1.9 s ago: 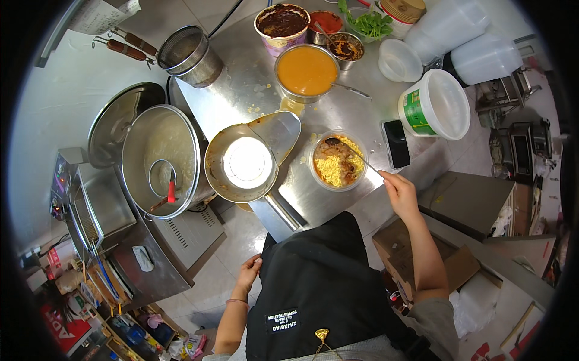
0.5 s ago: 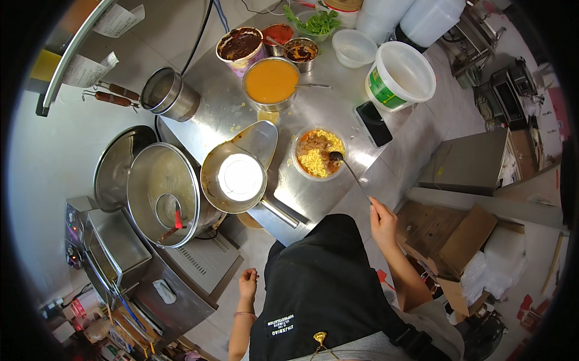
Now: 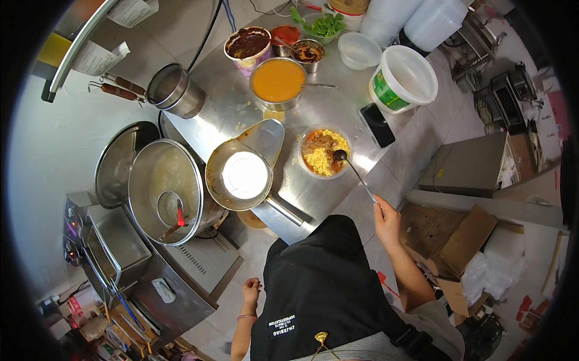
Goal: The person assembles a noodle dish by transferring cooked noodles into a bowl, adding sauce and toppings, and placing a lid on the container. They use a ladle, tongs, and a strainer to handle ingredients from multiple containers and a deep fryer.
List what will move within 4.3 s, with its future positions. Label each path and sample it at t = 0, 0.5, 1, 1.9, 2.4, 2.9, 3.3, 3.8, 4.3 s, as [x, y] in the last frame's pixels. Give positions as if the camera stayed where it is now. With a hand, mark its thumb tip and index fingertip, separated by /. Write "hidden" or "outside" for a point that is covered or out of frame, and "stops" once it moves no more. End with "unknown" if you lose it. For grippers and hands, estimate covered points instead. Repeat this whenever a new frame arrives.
long-handled metal spoon: [355, 171] [352, 178] [339, 175] [246, 220] [244, 137] [251, 48] [261, 157] [239, 166] [239, 166]
left hand: [257, 279]/[258, 279] [257, 276]/[258, 277] [259, 276]/[260, 275] [218, 230]/[221, 227] [212, 227]/[217, 221] [227, 271]/[230, 270] [329, 271]/[322, 266] [317, 184]/[319, 186] [308, 180]/[299, 177]
right hand: [377, 204]/[375, 196] [371, 208]/[368, 203] [366, 216]/[362, 204] [280, 236]/[276, 229] [279, 194]/[282, 185] [277, 62]/[273, 58] [290, 147]/[286, 145] outside outside

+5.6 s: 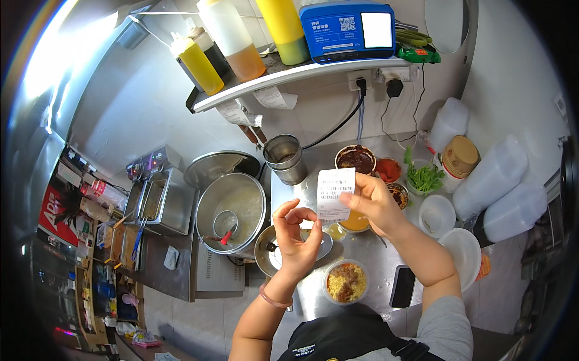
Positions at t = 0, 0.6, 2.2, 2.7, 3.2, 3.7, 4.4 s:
clear plastic bowl of noodles: [346, 282] [346, 282] [246, 332] outside outside stops
printed paper order ticket: [336, 194] [357, 188] [283, 166] [190, 300] [139, 345] outside outside
left hand: [321, 223]/[297, 200] [296, 331]/[292, 325] [255, 345]/[261, 350] outside outside outside outside
right hand: [343, 194]/[330, 185] [359, 194]/[348, 184] [272, 191]/[278, 179] [190, 306]/[191, 300] [142, 345]/[144, 344] outside outside

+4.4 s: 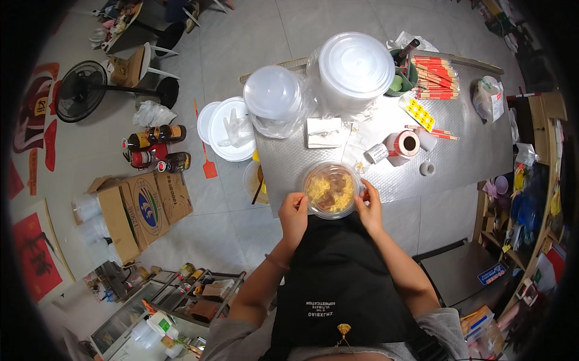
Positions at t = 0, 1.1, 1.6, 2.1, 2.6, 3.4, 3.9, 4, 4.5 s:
clear round plastic lid: [331, 189] [323, 186] [314, 177] stops
small roll of clear sealing film: [427, 169] [415, 178] [360, 186] [361, 173] [328, 226] [324, 221] [318, 229] [319, 233] hidden
left hand: [305, 196]/[304, 195] [346, 214]/[353, 189] [333, 174]/[329, 167] [312, 164]/[310, 164] [274, 184]/[276, 185] [294, 191]/[299, 193] [299, 197]/[304, 199] [311, 209]/[311, 211] [304, 217]/[304, 216]
right hand: [355, 197]/[363, 180] [408, 184]/[421, 172] [358, 194]/[366, 177] [360, 178]/[363, 164] [323, 228]/[323, 216] [317, 221]/[320, 210] [310, 231]/[314, 216] [317, 231]/[314, 221] [388, 209]/[390, 206]

